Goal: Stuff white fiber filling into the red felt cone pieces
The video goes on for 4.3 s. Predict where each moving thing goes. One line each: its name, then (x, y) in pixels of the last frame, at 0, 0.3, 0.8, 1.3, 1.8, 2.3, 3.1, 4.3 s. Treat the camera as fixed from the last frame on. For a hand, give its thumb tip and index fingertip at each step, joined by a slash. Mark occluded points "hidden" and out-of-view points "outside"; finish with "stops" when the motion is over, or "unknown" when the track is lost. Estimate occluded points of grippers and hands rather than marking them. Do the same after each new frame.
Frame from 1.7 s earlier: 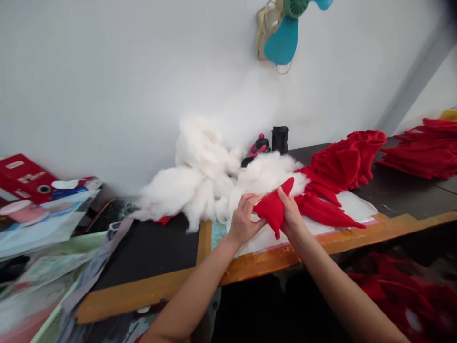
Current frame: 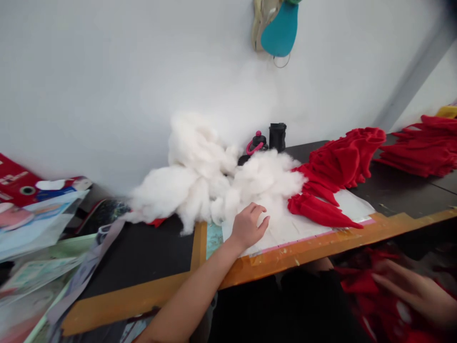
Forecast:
red felt cone: (323, 212) (314, 208) (252, 201) (204, 193) (223, 194) (230, 191) (230, 189) (230, 199)
left hand: (267, 218)/(266, 214) (263, 216)/(263, 214) (249, 201)/(247, 192) (204, 194)/(203, 197) (217, 193)/(218, 191) (232, 200)/(232, 190) (232, 196)/(234, 199) (225, 191)/(215, 194)

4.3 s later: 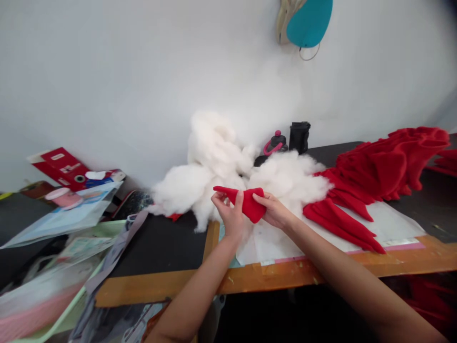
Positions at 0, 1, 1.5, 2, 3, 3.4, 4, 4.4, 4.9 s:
red felt cone: (244, 202) (235, 203) (241, 209) (246, 212) (248, 213) (241, 211) (247, 210) (247, 216) (249, 211)
left hand: (239, 193)/(229, 194) (226, 187)/(232, 190) (220, 185)/(229, 188) (239, 189)/(244, 206) (253, 197)/(253, 212) (227, 185)/(231, 197) (236, 190)/(247, 194) (231, 185)/(233, 206) (246, 192)/(251, 204)
right hand: (253, 195)/(247, 198) (239, 222)/(244, 220) (249, 219)/(248, 220) (249, 232)/(242, 225) (244, 237)/(246, 232) (240, 233)/(245, 231) (241, 232)/(243, 225) (241, 235)/(246, 230) (245, 232)/(241, 224)

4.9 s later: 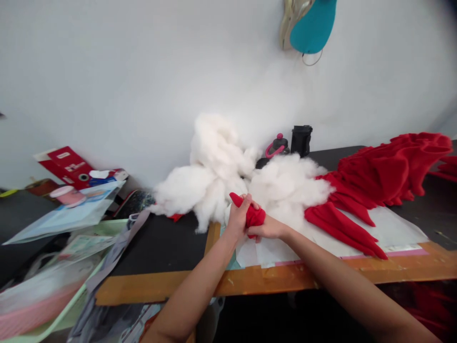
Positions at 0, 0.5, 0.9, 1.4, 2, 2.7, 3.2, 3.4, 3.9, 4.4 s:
red felt cone: (251, 212) (253, 186) (250, 184) (246, 183) (246, 183) (246, 183) (243, 188) (240, 186) (245, 182) (244, 192)
small tuft of white fiber: hidden hidden hidden (250, 200) (264, 189) (266, 201) (264, 198) (264, 195) (265, 195) (251, 227)
left hand: (248, 193)/(252, 206) (237, 190)/(227, 183) (261, 226)/(247, 200) (252, 206)/(253, 197) (245, 207)/(244, 195) (254, 206)/(256, 205) (253, 205)/(255, 204) (249, 196)/(251, 197) (246, 195)/(244, 190) (250, 198)/(240, 190)
right hand: (246, 234)/(242, 226) (254, 194)/(250, 198) (259, 206)/(256, 188) (248, 212)/(247, 196) (259, 197)/(258, 187) (261, 196)/(260, 194) (260, 195)/(258, 192) (260, 196)/(258, 188) (256, 204)/(255, 195) (257, 237)/(252, 235)

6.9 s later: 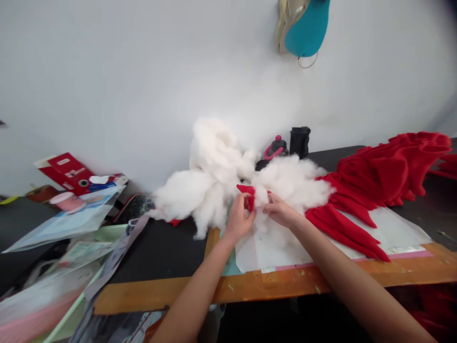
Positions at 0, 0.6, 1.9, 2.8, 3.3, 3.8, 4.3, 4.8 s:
red felt cone: (248, 193) (252, 195) (250, 186) (246, 199) (251, 192) (255, 195) (249, 201) (260, 208)
small tuft of white fiber: (261, 196) (271, 202) hidden hidden hidden hidden hidden hidden
clump of white fiber: hidden hidden (251, 202) (258, 204) (265, 206) (272, 209) (254, 222) hidden
left hand: (254, 211)/(253, 198) (261, 216)/(259, 204) (244, 206)/(241, 192) (253, 213)/(251, 202) unknown
right hand: (260, 207)/(257, 201) (259, 204)/(264, 199) (268, 214)/(263, 213) (261, 205)/(259, 198) (256, 208)/(257, 200) (264, 206)/(273, 206) (257, 212)/(262, 207) (264, 205)/(269, 203)

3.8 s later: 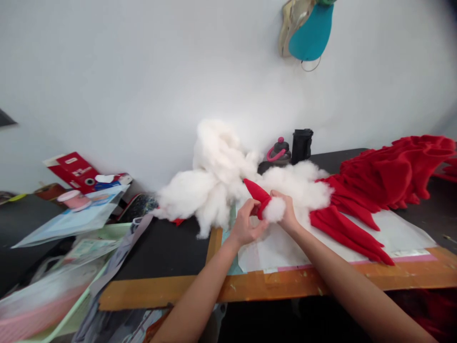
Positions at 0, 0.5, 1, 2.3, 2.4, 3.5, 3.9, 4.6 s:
red felt cone: (258, 195) (251, 201) (262, 208) (264, 206) (266, 203) (248, 195) (261, 193) (256, 191)
clump of white fiber: (274, 210) (256, 222) hidden hidden hidden (257, 208) (260, 204) hidden
left hand: (266, 221)/(263, 211) (246, 210)/(242, 214) (266, 225)/(260, 228) (260, 223)/(254, 227) (257, 221)/(251, 226) (242, 210)/(237, 213) (258, 212)/(252, 207) (257, 207)/(250, 209)
right hand: (266, 207)/(275, 207) (259, 213)/(265, 208) (267, 206)/(271, 204) (275, 203)/(280, 206) (275, 202)/(280, 204) (264, 207)/(257, 191) (264, 200)/(269, 199) (264, 203)/(265, 199)

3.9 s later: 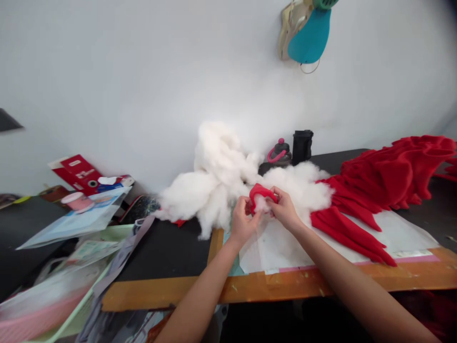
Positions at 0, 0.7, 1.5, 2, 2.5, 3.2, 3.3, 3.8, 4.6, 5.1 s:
clump of white fiber: (261, 205) hidden hidden (258, 210) (255, 203) (267, 209) (266, 213) (264, 214) (261, 215) (261, 219)
left hand: (259, 213)/(253, 208) (258, 208)/(251, 210) (252, 212)/(244, 217) (246, 210)/(239, 215) (257, 209)/(248, 201) (259, 216)/(249, 218) (258, 214)/(252, 210) (258, 212)/(253, 209) (252, 203)/(256, 213) (259, 210)/(256, 207)
right hand: (265, 201)/(269, 200) (265, 204)/(266, 200) (273, 203)/(268, 199) (270, 206)/(264, 201) (262, 205)/(261, 199) (275, 187)/(261, 186) (270, 190)/(262, 188) (265, 195)/(264, 190) (269, 188)/(262, 194) (269, 189)/(264, 192)

